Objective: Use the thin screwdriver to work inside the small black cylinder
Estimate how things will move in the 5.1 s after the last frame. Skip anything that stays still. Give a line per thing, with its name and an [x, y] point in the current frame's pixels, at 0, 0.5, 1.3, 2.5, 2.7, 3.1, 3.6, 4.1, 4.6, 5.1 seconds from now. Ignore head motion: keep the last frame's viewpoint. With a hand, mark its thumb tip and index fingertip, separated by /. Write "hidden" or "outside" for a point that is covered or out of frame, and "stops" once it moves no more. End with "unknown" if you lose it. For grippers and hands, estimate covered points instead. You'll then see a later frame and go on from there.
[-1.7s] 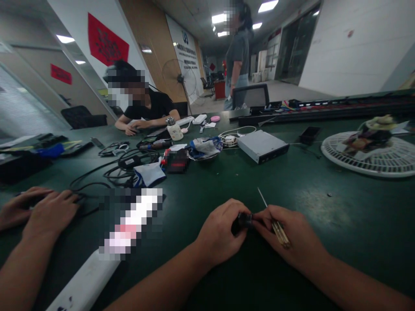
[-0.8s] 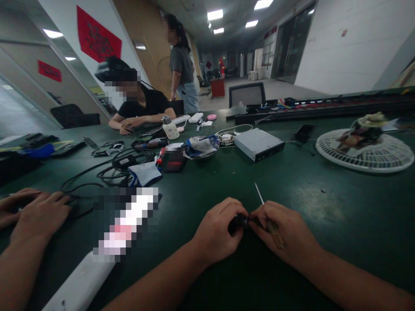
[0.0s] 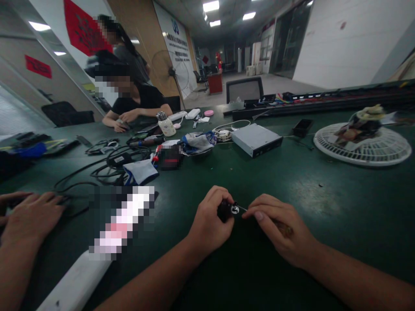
small black cylinder: [228, 209] [230, 212] [228, 208] [234, 217] [234, 216] [225, 206] [230, 212] stops
thin screwdriver with amber handle: [267, 219] [268, 218] [256, 211] [268, 214] [269, 215] [272, 218] [268, 222] [274, 225] [268, 228] [268, 223]
left hand: [228, 213]/[234, 206] [229, 214]/[236, 209] [224, 213]/[234, 204] [237, 219]/[242, 215] [238, 220]/[242, 216] [223, 210]/[229, 202] [230, 212]/[235, 208] [227, 213]/[234, 206] stops
right hand: [255, 215]/[241, 220] [258, 210]/[249, 224] [251, 224]/[250, 221] [253, 218]/[266, 228] [252, 217]/[264, 228] [272, 219]/[247, 209] [256, 216]/[245, 222] [265, 218]/[259, 234] [257, 223]/[247, 234] [256, 218]/[248, 226]

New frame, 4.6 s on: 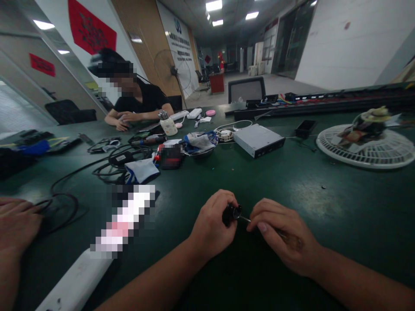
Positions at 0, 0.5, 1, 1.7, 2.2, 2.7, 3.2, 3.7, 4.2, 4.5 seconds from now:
thin screwdriver with amber handle: [270, 230] [270, 225] [268, 224] [271, 224] [271, 221] [277, 212] [256, 216] [273, 207] stops
left hand: [230, 216]/[238, 210] [229, 216]/[236, 209] [229, 217]/[238, 210] [230, 215]/[238, 210] [227, 215]/[237, 208] [223, 214]/[235, 204] [237, 218]/[240, 204] [236, 220]/[241, 206] stops
right hand: [259, 225]/[249, 235] [258, 219]/[249, 228] [257, 222]/[247, 228] [257, 217]/[254, 231] [261, 213]/[252, 225] [263, 203]/[261, 217] [251, 228]/[250, 227] [255, 217]/[268, 219] stops

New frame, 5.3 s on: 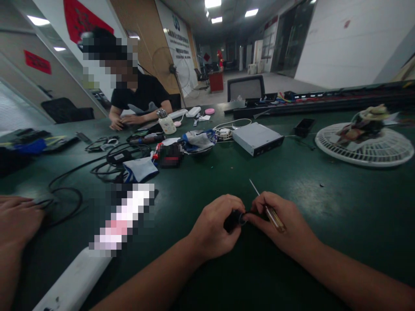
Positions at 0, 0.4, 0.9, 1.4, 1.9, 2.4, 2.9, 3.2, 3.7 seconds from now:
small black cylinder: [235, 219] [236, 224] [225, 205] [229, 210] [232, 213] [226, 205] [224, 200] [234, 211] [234, 211]
thin screwdriver with amber handle: [267, 207] [267, 212] [276, 215] [269, 222] [270, 217] [276, 210] [263, 210] [270, 203] [269, 205]
small round metal disc: hidden hidden hidden hidden [238, 212] [242, 228] [244, 215] [244, 208] [244, 210]
left hand: [239, 223]/[246, 216] [240, 229]/[248, 221] [225, 211]/[231, 201] [230, 214]/[236, 205] [231, 215]/[238, 208] [226, 209]/[230, 200] [228, 203]/[225, 186] [238, 217]/[242, 200] [237, 216]/[242, 205]
right hand: [250, 217]/[262, 218] [252, 216]/[262, 221] [276, 208]/[255, 215] [257, 216]/[253, 229] [259, 209]/[257, 224] [264, 208]/[257, 220] [253, 220]/[258, 226] [254, 216]/[266, 219] [254, 216]/[252, 215]

